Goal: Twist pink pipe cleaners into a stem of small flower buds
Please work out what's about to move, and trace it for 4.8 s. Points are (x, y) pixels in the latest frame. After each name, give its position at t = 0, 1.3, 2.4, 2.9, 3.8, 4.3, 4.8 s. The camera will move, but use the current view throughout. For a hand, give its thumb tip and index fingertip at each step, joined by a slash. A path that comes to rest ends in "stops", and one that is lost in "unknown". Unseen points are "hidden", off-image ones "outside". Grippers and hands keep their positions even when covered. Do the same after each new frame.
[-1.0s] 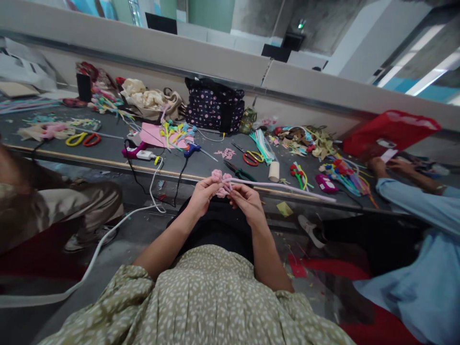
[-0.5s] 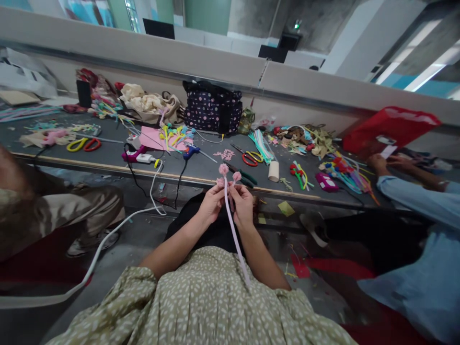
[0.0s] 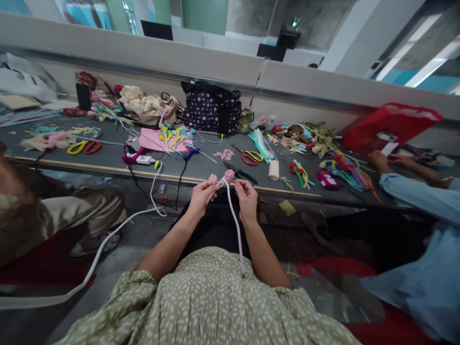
pink pipe cleaner flower stem: (224, 182) (226, 184) (225, 186) (221, 188) (226, 191) stops
left hand: (220, 185)/(217, 187) (228, 187)/(226, 186) (228, 185)/(225, 184) (222, 183)/(222, 184) (226, 188)/(227, 187) (226, 187)/(227, 188) (224, 186)/(224, 187)
right hand: (237, 184)/(235, 183) (231, 187)/(230, 187) (228, 188)/(224, 187) (229, 191)/(227, 183) (238, 181)/(235, 185) (238, 179)/(235, 184) (234, 181)/(235, 185)

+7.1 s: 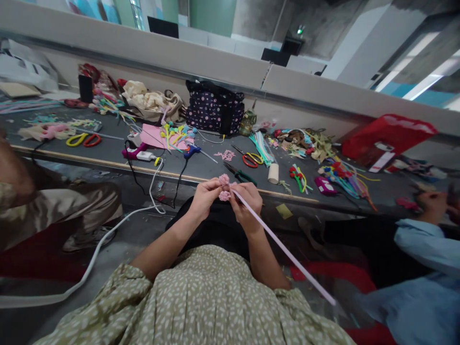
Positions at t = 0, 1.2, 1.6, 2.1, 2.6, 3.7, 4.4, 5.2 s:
left hand: (228, 187)/(228, 187) (228, 189)/(228, 191) (230, 184)/(229, 187) (233, 182)/(231, 184) (228, 186)/(227, 187) (229, 198)/(228, 184) (226, 189)/(225, 191) (226, 189)/(225, 192)

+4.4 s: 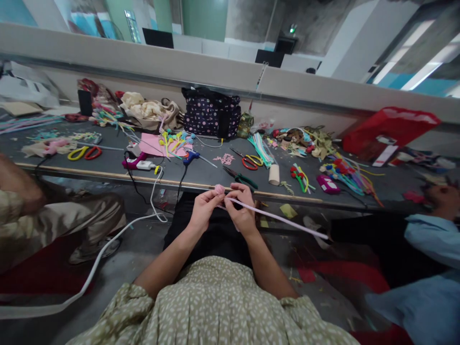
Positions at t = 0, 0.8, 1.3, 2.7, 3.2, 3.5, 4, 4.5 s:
right hand: (228, 199)/(226, 200) (227, 197)/(227, 199) (231, 195)/(232, 197) (229, 198)/(229, 195) (230, 195)/(229, 197) (230, 195)/(229, 195) (226, 197)/(228, 188) (228, 193)/(229, 190)

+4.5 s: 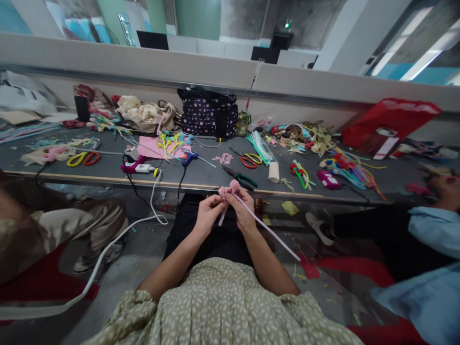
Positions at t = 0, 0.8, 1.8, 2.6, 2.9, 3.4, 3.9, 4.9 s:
pink pipe cleaner flower stem: (228, 194) (221, 169) (217, 140) (219, 138) (218, 137) (219, 140) (213, 141) (218, 136)
green-handled pliers: (241, 177) (241, 177) (241, 177) (241, 177) (241, 177) (241, 177) (233, 176) (248, 158)
left hand: (228, 202)/(227, 204) (222, 174)/(219, 175) (220, 136)/(218, 140) (221, 136)/(220, 140) (221, 137)/(219, 140) (222, 139)/(221, 142) (215, 138)/(213, 142) (220, 137)/(219, 139)
right hand: (227, 194)/(228, 191) (230, 167)/(228, 166) (223, 137)/(223, 140) (224, 136)/(225, 139) (223, 137)/(223, 139) (224, 137)/(223, 140) (234, 177)/(233, 171) (223, 136)/(223, 137)

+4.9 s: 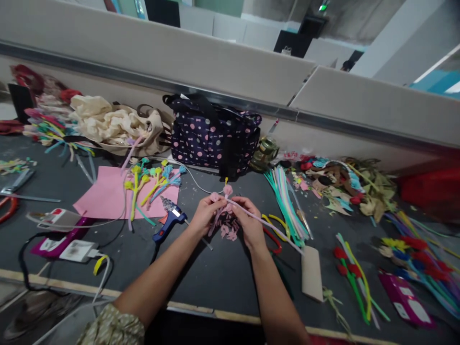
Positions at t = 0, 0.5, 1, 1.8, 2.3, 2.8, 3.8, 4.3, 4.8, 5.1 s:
pink pipe cleaner flower stem: (224, 199) (226, 204) (229, 212) (230, 217) (232, 215) stops
left hand: (228, 202)/(226, 202) (233, 209)/(229, 208) (232, 208)/(229, 209) (231, 209)/(229, 211) (233, 209)/(229, 211) (233, 211)/(229, 212) (231, 208)/(226, 204) (233, 208)/(230, 214) stops
right hand: (234, 206)/(234, 201) (234, 208)/(233, 210) (232, 212)/(233, 211) (233, 211)/(232, 213) (234, 211)/(234, 212) (232, 212)/(232, 214) (238, 216)/(234, 215) (235, 218)/(230, 213) (235, 218)/(232, 216) (235, 217)/(237, 213)

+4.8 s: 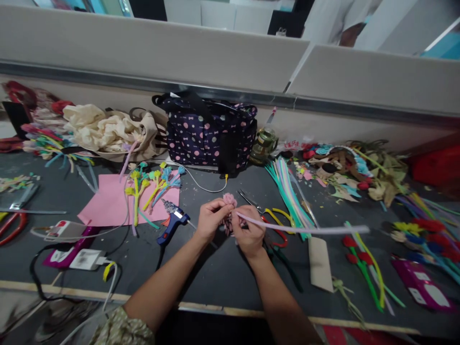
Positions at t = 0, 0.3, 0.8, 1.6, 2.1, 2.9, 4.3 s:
left hand: (233, 206)/(230, 212) (232, 206)/(230, 213) (231, 205)/(230, 211) (235, 207)/(233, 209) (236, 208)/(233, 211) (229, 205)/(226, 207) (231, 204)/(230, 203)
right hand: (236, 215)/(232, 214) (235, 214)/(237, 210) (238, 212)/(237, 214) (244, 206)/(243, 210) (243, 207)/(242, 210) (241, 206)/(246, 195) (240, 206)/(249, 194)

